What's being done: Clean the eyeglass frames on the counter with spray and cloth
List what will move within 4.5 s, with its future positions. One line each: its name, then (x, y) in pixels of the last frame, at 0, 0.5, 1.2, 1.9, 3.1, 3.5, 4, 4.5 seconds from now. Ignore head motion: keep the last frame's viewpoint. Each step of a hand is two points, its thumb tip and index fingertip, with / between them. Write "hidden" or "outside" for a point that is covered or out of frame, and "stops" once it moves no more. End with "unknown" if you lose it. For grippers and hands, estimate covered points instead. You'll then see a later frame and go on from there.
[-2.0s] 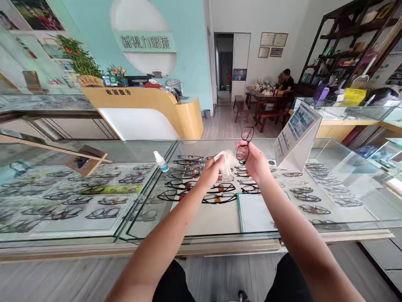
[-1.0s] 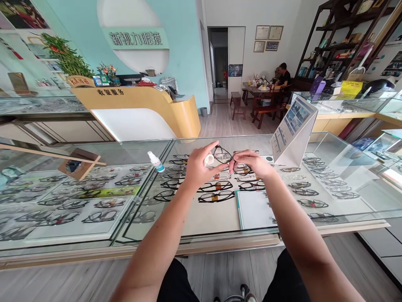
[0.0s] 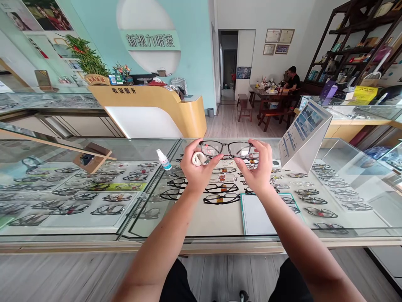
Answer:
black-framed eyeglasses: (225, 148) (229, 144) (230, 148) (237, 151) (231, 143) (232, 144) (230, 144) (228, 144)
beige cleaning cloth: (199, 159) (204, 156) (201, 161) (201, 167) (209, 157) stops
left hand: (223, 155)/(201, 140) (223, 153)/(206, 136) (223, 160)/(199, 142) (231, 166)/(198, 147) (225, 154)/(207, 138) (227, 155)/(208, 138) (225, 152)/(208, 138) (224, 152)/(208, 140)
right hand: (236, 157)/(247, 141) (240, 153)/(250, 134) (242, 158)/(257, 136) (246, 163)/(257, 140) (240, 153)/(251, 136) stops

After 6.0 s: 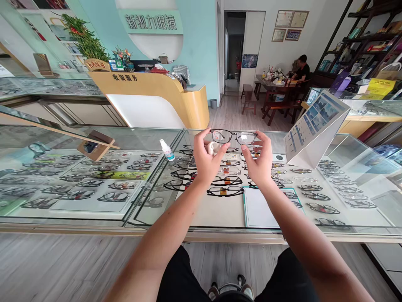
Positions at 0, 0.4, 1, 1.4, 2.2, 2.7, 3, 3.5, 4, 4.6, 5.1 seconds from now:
right hand: (243, 147)/(254, 131) (244, 146)/(255, 130) (245, 146)/(255, 129) (245, 146)/(255, 130) (244, 147)/(252, 132) (246, 148)/(255, 132) (247, 150)/(261, 131) (247, 149)/(263, 128) (245, 148)/(252, 132) (250, 147)/(256, 129) (257, 140)/(247, 137)

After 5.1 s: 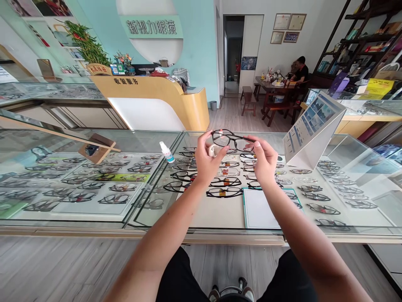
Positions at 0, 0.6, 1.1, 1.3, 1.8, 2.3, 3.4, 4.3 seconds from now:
black-framed eyeglasses: (233, 140) (236, 143) (239, 150) (240, 152) (241, 144) (228, 145) hidden hidden
beige cleaning cloth: (213, 150) (215, 151) (224, 153) (223, 153) (220, 156) (215, 152) hidden hidden
left hand: (229, 147)/(212, 132) (231, 148)/(215, 132) (237, 155)/(224, 137) (238, 157)/(226, 138) (236, 151)/(234, 155) (229, 147)/(226, 149) (218, 154)/(219, 154) (219, 151)/(219, 149)
right hand: (256, 141)/(245, 138) (258, 140)/(252, 135) (242, 149)/(239, 152) (241, 150)/(239, 154) (243, 147)/(239, 148) (235, 153)/(230, 156) (261, 131)/(268, 147) (254, 136)/(261, 151)

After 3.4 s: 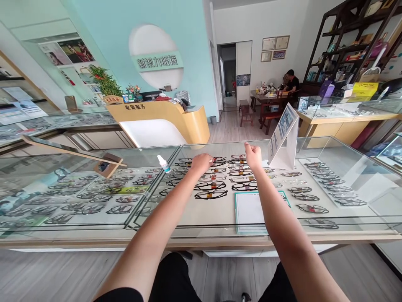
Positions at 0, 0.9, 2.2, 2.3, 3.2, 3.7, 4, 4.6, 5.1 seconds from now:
dark red eyeglasses with orange tag: hidden hidden (223, 155) (224, 154) (225, 155) (227, 157) (226, 156) (210, 148) (223, 152)
beige cleaning cloth: hidden hidden (198, 158) (198, 158) (200, 159) (204, 160) (199, 159) (180, 152) (193, 155)
left hand: (212, 163)/(213, 164) (213, 160)/(213, 159) (224, 157)/(222, 158) (223, 157)/(222, 158) (224, 158)/(222, 160) (225, 160)/(224, 161) (224, 158)/(224, 160) (210, 147)/(209, 150) (223, 156)/(222, 157)
right hand: (244, 140)/(252, 153) (239, 145)/(246, 157) (225, 158)/(227, 163) (225, 158)/(227, 162) (229, 156)/(236, 147) (229, 157)/(234, 145) (236, 158)/(234, 145) (226, 163)/(228, 161) (220, 163)/(218, 158)

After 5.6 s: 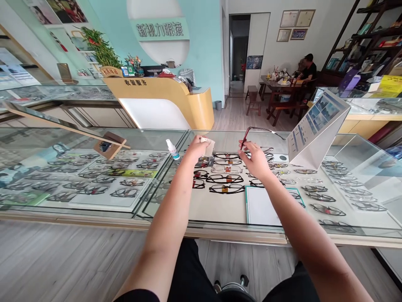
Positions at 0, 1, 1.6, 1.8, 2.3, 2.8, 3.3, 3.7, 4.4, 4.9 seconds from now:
dark red eyeglasses with orange tag: (245, 144) (244, 145) (245, 143) (246, 141) (247, 142) (246, 143) (237, 150) (241, 146) (246, 142) (246, 142)
beige cleaning cloth: (217, 150) (195, 154) stops
small white spray bottle with blue label: (173, 150) (169, 143) (166, 135) (190, 127) (222, 141) (220, 145) (227, 145) (225, 146) (216, 139) (179, 138)
right hand: (239, 151)/(237, 147) (240, 152)/(238, 149) (240, 151)/(239, 148) (241, 150)/(239, 147) (242, 148)/(240, 147) (242, 145)/(239, 149) (236, 154)/(232, 161) (240, 148)/(233, 154) (246, 143)/(238, 147) (246, 143)/(240, 149)

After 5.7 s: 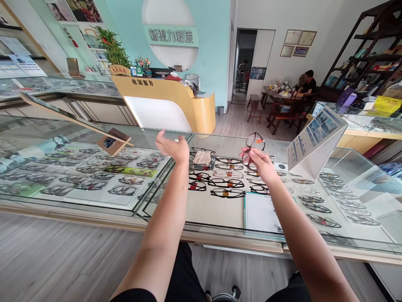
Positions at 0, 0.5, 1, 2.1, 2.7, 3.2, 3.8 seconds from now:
beige cleaning cloth: (202, 157) (204, 157) (205, 156) (235, 164) (241, 163) (236, 155) (237, 154)
left hand: (182, 141)/(169, 136) (206, 157)/(199, 154) (202, 150)/(198, 151) (238, 154)/(235, 154) (238, 153)/(235, 157) (236, 145)/(229, 149) (236, 144)/(228, 152)
right hand: (250, 150)/(243, 155) (249, 151)/(246, 162) (249, 151)/(245, 160) (243, 156)/(233, 158) (250, 150)/(242, 154) (243, 154)/(236, 158) (245, 154)/(237, 158)

